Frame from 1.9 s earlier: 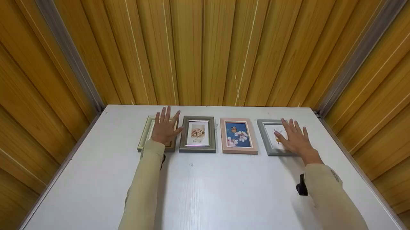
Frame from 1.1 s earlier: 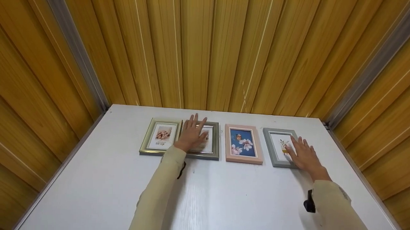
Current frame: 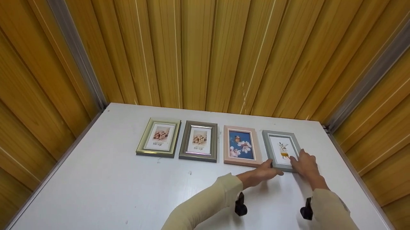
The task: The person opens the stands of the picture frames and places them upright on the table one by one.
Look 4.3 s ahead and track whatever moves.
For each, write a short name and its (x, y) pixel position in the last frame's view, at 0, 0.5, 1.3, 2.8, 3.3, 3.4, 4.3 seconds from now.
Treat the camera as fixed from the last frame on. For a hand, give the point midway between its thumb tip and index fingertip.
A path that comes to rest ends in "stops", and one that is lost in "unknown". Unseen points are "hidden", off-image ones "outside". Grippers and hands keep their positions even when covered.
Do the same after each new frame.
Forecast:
blue-gray picture frame with potted plant print: (283, 150) (284, 154) (291, 153) (247, 131) (241, 129) (240, 129) (242, 132)
left hand: (285, 169) (282, 168) (283, 165) (246, 136) (244, 134) (243, 135) (244, 141)
right hand: (301, 157) (303, 161) (312, 160) (262, 138) (247, 140) (246, 141) (244, 136)

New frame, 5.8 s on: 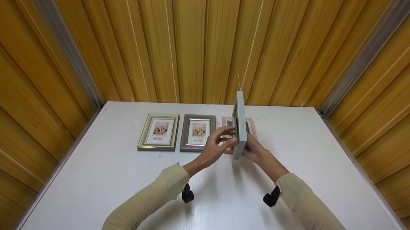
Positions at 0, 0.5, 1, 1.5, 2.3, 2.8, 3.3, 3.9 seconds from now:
blue-gray picture frame with potted plant print: (240, 125) (241, 125) (243, 125) (243, 125) (239, 124) (239, 122) (244, 121) (258, 118)
left hand: (239, 135) (235, 135) (227, 132) (221, 129) (234, 127) (231, 129) (231, 129) (242, 127)

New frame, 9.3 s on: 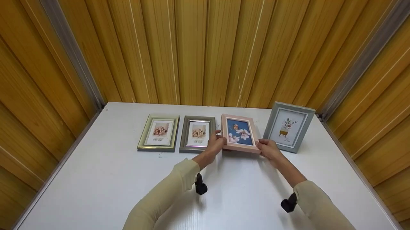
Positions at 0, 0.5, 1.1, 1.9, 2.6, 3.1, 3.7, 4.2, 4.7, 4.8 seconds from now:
pink picture frame with blue floral print: (240, 133) (238, 132) (229, 134) (229, 133) (228, 133) (238, 133) (241, 132) (241, 133) (240, 132) (237, 132)
left hand: (227, 138) (224, 139) (217, 139) (218, 132) (228, 128) (237, 134) (238, 140) (225, 133) (228, 134) (230, 135)
right hand: (261, 144) (259, 143) (251, 143) (246, 144) (235, 151) (237, 155) (240, 153) stops

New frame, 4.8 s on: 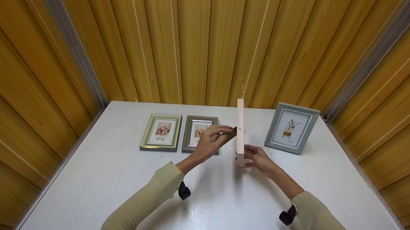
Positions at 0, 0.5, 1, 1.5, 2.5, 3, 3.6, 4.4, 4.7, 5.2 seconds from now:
pink picture frame with blue floral print: (240, 133) (239, 128) (243, 126) (243, 121) (247, 121) stops
left hand: (233, 135) (234, 136) (229, 135) (227, 129) (231, 131) (225, 133) (194, 135) (193, 142) stops
right hand: (243, 152) (249, 145) (258, 139) (263, 135) (266, 136) (266, 141) (240, 149) (221, 151) (223, 149) (224, 148)

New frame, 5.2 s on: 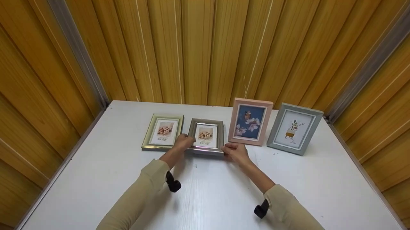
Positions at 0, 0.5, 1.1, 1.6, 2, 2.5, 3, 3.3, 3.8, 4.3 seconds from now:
dark silver-gray picture frame: (206, 136) (206, 136) (206, 135) (206, 131) (208, 131) (209, 129) (212, 129) (213, 132) (214, 135) (217, 137)
left hand: (195, 141) (193, 141) (191, 142) (191, 142) (193, 142) (193, 141) (199, 139) (205, 139) (214, 142) (220, 144)
right hand: (227, 149) (226, 148) (229, 148) (228, 147) (230, 147) (232, 144) (233, 145) (229, 148) (222, 155) (219, 160)

